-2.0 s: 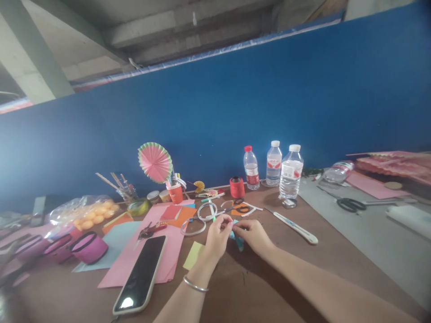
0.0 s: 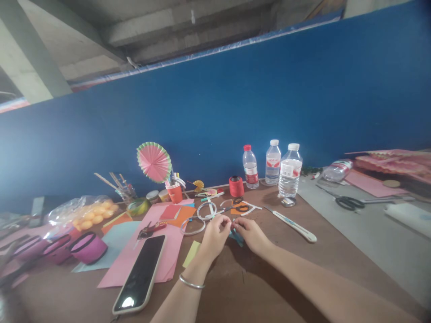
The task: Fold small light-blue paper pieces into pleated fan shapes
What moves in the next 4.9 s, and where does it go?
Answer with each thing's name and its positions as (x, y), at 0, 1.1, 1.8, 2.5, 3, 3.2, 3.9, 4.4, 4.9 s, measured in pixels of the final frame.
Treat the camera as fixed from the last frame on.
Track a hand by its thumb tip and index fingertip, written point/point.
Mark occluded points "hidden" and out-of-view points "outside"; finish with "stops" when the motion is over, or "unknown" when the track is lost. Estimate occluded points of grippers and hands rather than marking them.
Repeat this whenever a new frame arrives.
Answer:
left hand: (229, 224)/(231, 227) (231, 222)/(232, 227) (228, 223)/(229, 226) (214, 232)/(215, 234) (213, 234)/(214, 234) (213, 234)/(214, 234) (221, 220)/(223, 223) (229, 223)/(230, 226) (227, 221)/(229, 224)
right hand: (236, 224)/(235, 232) (234, 228)/(233, 230) (241, 222)/(240, 226) (245, 227)/(247, 231) (246, 228)/(250, 231) (247, 228)/(250, 232) (242, 224)/(237, 221) (234, 236)/(231, 236) (235, 238)/(234, 238)

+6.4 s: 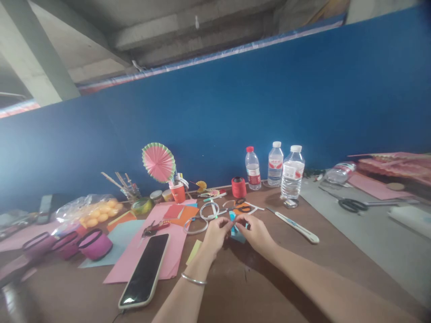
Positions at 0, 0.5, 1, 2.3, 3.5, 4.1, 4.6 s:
white utility knife: (298, 227) (298, 227) (298, 227) (298, 227) (295, 223) (265, 231) (264, 232)
left hand: (233, 221)/(232, 228) (233, 222)/(233, 226) (233, 226)/(234, 220) (229, 223)/(230, 217) (231, 226)/(235, 219) (228, 224)/(231, 217) (229, 228)/(233, 221)
right hand: (238, 224)/(237, 223) (236, 226)/(234, 226) (238, 224)/(237, 228) (241, 217)/(241, 222) (284, 215)/(284, 215) (267, 233)/(256, 226) (260, 231)/(251, 226)

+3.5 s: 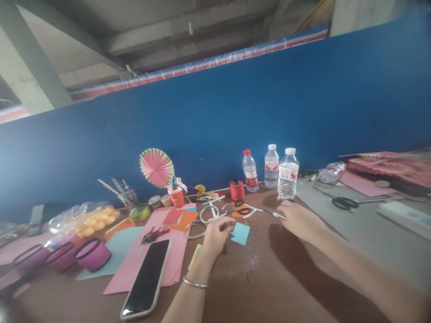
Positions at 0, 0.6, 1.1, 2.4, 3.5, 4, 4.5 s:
white utility knife: (294, 223) (265, 232) (264, 233) (264, 235) (264, 234) (266, 230) (275, 216)
right hand: (282, 216)/(282, 216) (267, 234)/(256, 227) (260, 233)/(251, 228) (260, 232)/(252, 230) (258, 236)/(250, 231) (261, 229)/(253, 223) (270, 221)/(265, 218)

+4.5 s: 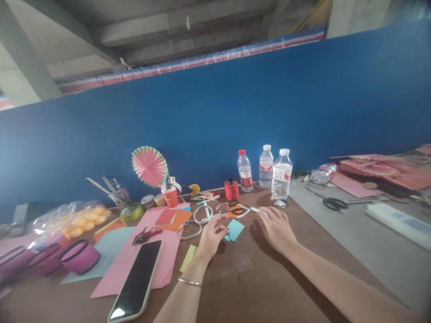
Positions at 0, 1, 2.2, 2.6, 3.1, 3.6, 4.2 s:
small pleated blue paper fan: (228, 236) (225, 224) (225, 220) stops
left hand: (228, 231)/(226, 216) (214, 221)/(211, 218) (225, 222)/(224, 218) (225, 221)/(225, 221) (225, 222)/(224, 219) (219, 219)/(219, 219) (223, 222)/(221, 215)
right hand: (263, 222)/(259, 219) (229, 217)/(231, 221) (229, 216)/(231, 218) (229, 221)/(227, 220) (230, 220)/(229, 221) (238, 210)/(238, 205) (234, 213)/(234, 213)

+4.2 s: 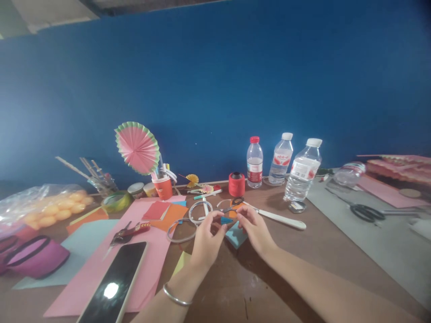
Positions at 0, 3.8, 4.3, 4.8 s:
bright blue paper square: hidden hidden (156, 204) (166, 196)
right hand: (240, 215)/(239, 214) (259, 202)/(256, 208) stops

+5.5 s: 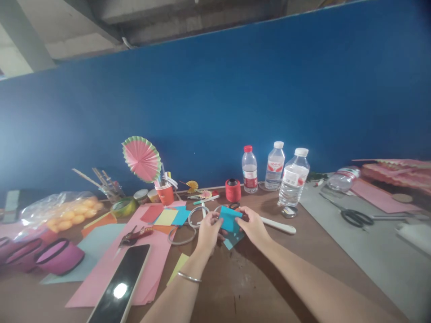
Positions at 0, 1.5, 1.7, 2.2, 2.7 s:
left hand: (224, 218)/(221, 218) (229, 221)/(225, 212) (229, 221)/(226, 217) (229, 222)/(230, 214) (229, 221)/(231, 215)

